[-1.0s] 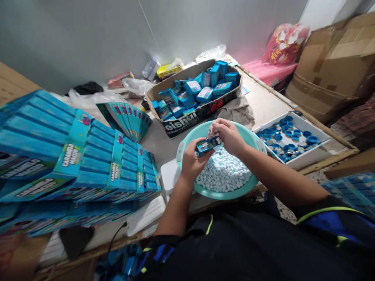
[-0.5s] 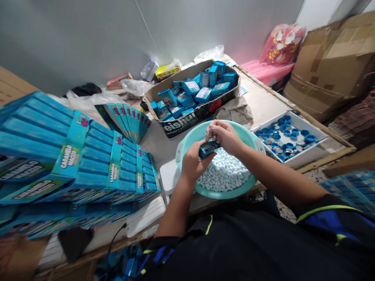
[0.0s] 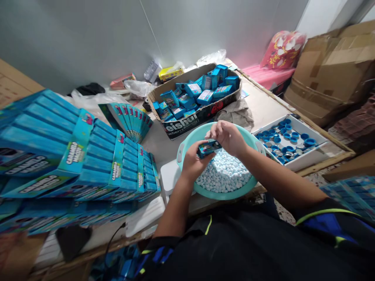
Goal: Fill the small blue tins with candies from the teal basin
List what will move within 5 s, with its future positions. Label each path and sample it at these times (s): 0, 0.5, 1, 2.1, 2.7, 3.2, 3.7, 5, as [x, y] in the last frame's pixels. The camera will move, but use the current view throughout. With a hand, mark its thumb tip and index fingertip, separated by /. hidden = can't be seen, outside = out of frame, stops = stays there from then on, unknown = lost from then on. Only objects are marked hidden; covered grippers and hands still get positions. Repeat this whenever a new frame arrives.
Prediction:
small blue tin: [208, 148] [177, 148] [162, 171] [162, 173] [184, 143] [202, 146] [209, 152] [201, 146]
handful of white candies: hidden hidden hidden hidden hidden [215, 147] [216, 140] hidden
left hand: [215, 153]/[208, 142] [187, 150]/[168, 141] [172, 171]/[161, 165] [165, 171]/[155, 161] [192, 148]/[179, 138] [204, 152]/[201, 141] [215, 158]/[212, 145] [207, 150]/[201, 141]
right hand: [221, 122]/[222, 134] [206, 141]/[206, 141] [211, 170]/[208, 165] [210, 159]/[208, 155] [203, 179]/[201, 167] [206, 143]/[211, 148] [213, 125]/[214, 131] [204, 136]/[201, 138]

